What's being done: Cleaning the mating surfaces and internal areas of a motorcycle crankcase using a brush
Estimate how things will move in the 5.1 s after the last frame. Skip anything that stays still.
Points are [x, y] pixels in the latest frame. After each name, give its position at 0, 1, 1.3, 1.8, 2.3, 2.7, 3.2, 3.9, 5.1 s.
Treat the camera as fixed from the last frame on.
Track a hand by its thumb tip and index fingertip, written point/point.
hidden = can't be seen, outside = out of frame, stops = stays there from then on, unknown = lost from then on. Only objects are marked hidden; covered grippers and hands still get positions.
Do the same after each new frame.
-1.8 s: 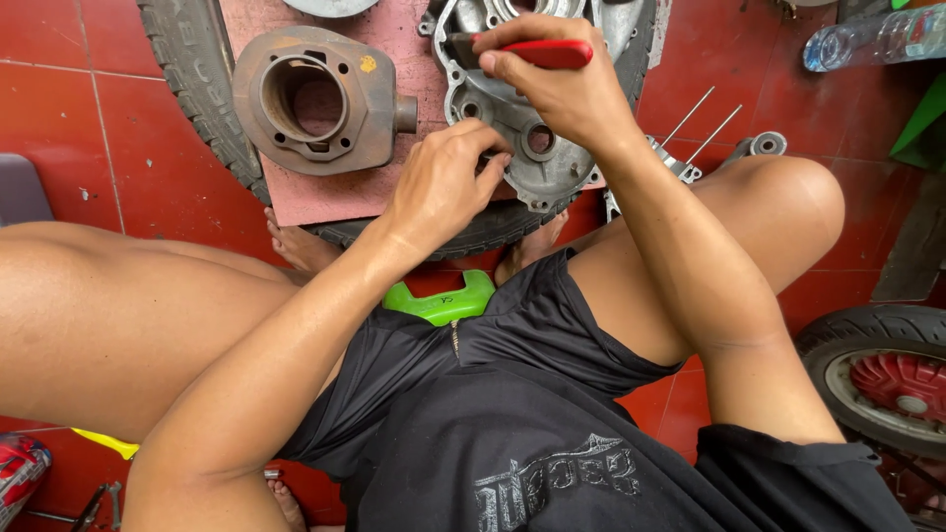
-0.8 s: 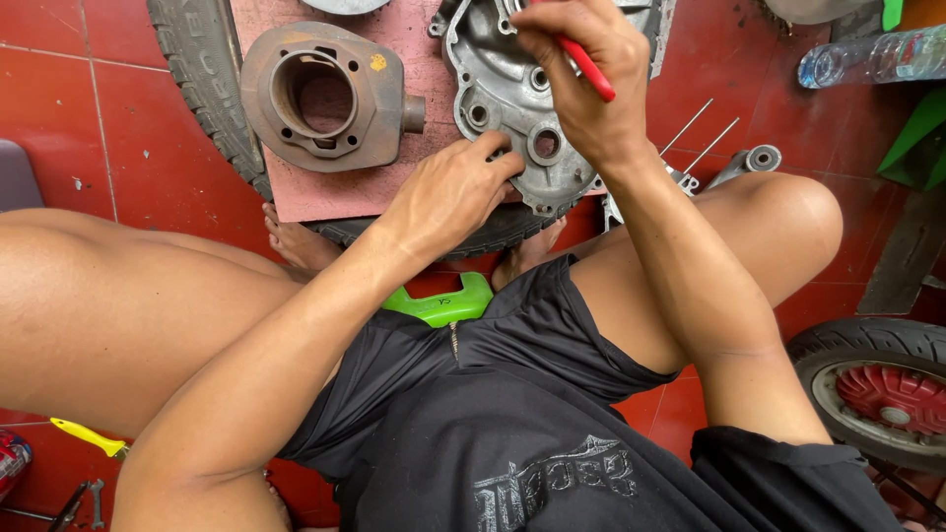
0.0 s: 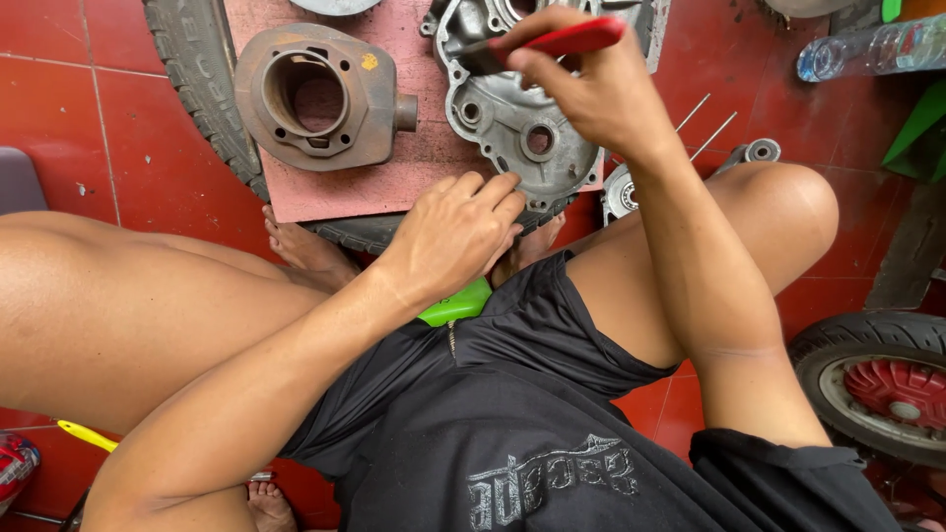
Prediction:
red-handled paintbrush: [535, 44] [554, 16] [554, 85] [538, 89] [535, 84] [585, 105] [608, 102] [672, 28] hidden
large aluminium crankcase half: [520, 89] [523, 83] [520, 68] [518, 63] [507, 69] [525, 82] [524, 78] [524, 77] [519, 67]
left hand: [511, 225]/[512, 197] [509, 227]/[507, 202] [512, 244]/[511, 220] [507, 239]/[507, 216] [504, 240]/[508, 216] [504, 239]/[506, 215] [505, 236]/[505, 216] [503, 239]/[503, 217] [522, 202]/[513, 202]
right hand: [519, 60]/[512, 43] [508, 21]/outside [528, 116]/[520, 103] [512, 106]/[506, 88] [518, 96]/[522, 93] [572, 115]/[585, 114] [597, 117]/[591, 106] [626, 2]/[650, 18] unknown

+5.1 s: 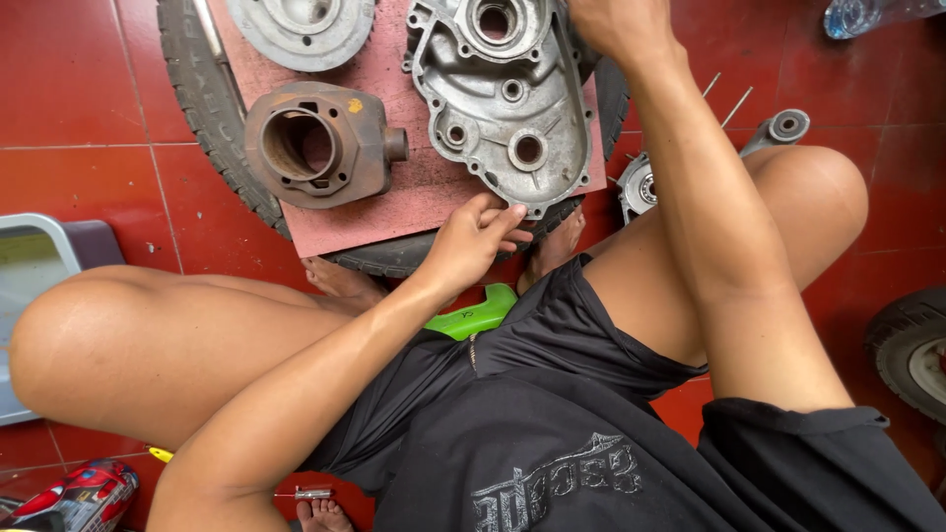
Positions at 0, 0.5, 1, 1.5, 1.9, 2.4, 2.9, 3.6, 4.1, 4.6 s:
left hand: [524, 210]/[519, 209] [505, 214]/[492, 238] [512, 220]/[523, 253] [509, 225]/[535, 239] [512, 224]/[538, 239] [508, 223]/[532, 237] [510, 220]/[536, 235] [510, 220]/[536, 233] [521, 221]/[528, 233] [516, 221]/[525, 232]

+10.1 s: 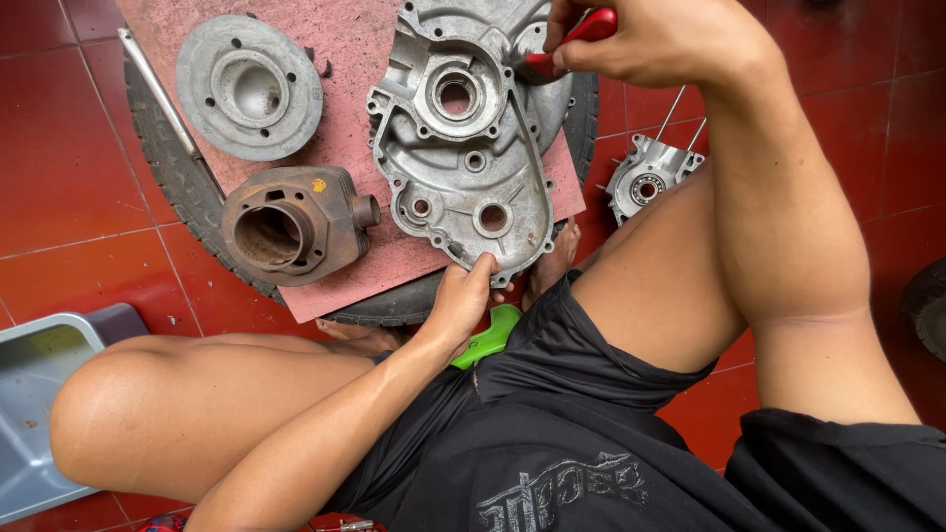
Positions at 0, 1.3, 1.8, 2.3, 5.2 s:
red-handled paintbrush: [568, 44] hidden hidden [606, 26] hidden
large aluminium crankcase half: [473, 136] [470, 132] [468, 133] [467, 137] [449, 134]
left hand: [493, 261]/[511, 277] [501, 259]/[512, 273] [503, 261]/[524, 274] [503, 270]/[524, 284] [463, 269]/[438, 259]

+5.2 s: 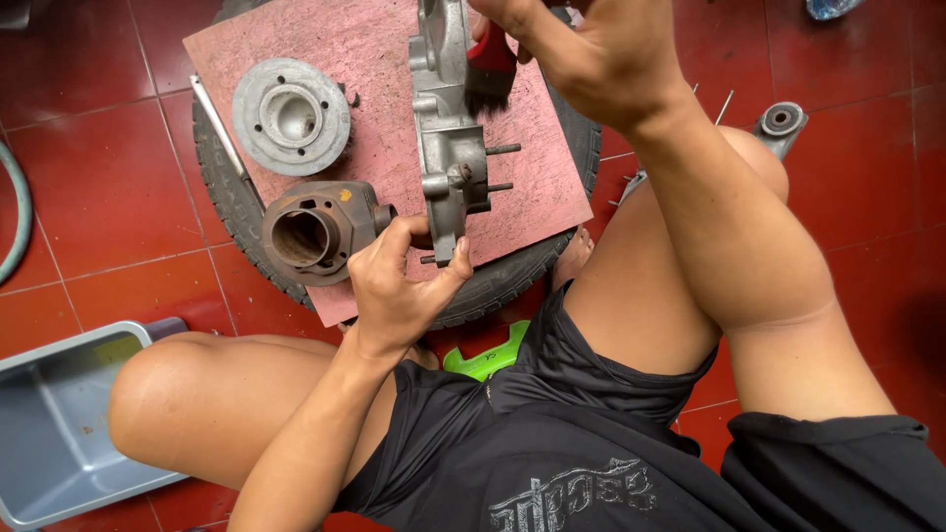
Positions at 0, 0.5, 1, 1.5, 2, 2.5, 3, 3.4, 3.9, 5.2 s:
red-handled paintbrush: hidden [471, 41] [484, 87] [497, 32] [475, 29] [480, 40] [492, 47] [497, 110] [480, 150] [475, 280]
large aluminium crankcase half: [448, 118] [452, 123] [438, 118] [442, 120] [443, 116] [444, 120] [431, 128] [399, 132] [381, 133] [387, 140]
left hand: [461, 242]/[438, 229] [450, 234]/[434, 234] [442, 233]/[433, 233] [444, 236]/[432, 224] [446, 235]/[434, 201] [441, 233]/[439, 207] [422, 228]/[419, 209] [362, 221]/[368, 205] [317, 201]/[333, 207] [343, 197]/[359, 208]

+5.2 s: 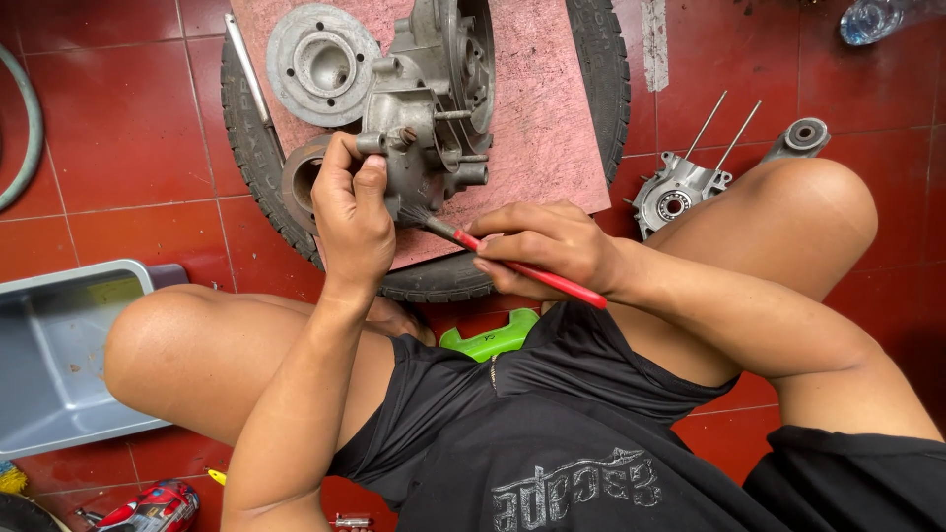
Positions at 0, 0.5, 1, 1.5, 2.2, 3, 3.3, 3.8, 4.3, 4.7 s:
red-handled paintbrush: [503, 259] [496, 235] [509, 222] [515, 217] [522, 162] [512, 144] [537, 133] [548, 107] [544, 88] [528, 80]
large aluminium crankcase half: [427, 106] [424, 106] [418, 102] [412, 104] [413, 103] [420, 103] [434, 97] [432, 92] [428, 92] [440, 83]
left hand: [375, 159]/[390, 173] [363, 159]/[380, 178] [369, 161]/[385, 178] [402, 153]/[384, 165] [389, 147]/[370, 160] [386, 154]/[365, 155] [405, 155]/[387, 147] [379, 150]/[373, 135] [386, 153]/[378, 151] [398, 152]/[370, 132]
right hand: [480, 256]/[480, 254] [472, 224]/[472, 220] [488, 215]/[481, 211] [487, 203]/[482, 199] [480, 156]/[476, 135] [483, 152]/[478, 131] [495, 136]/[511, 133] [512, 105]/[525, 85] [509, 96]/[509, 73] [495, 109]/[488, 77]

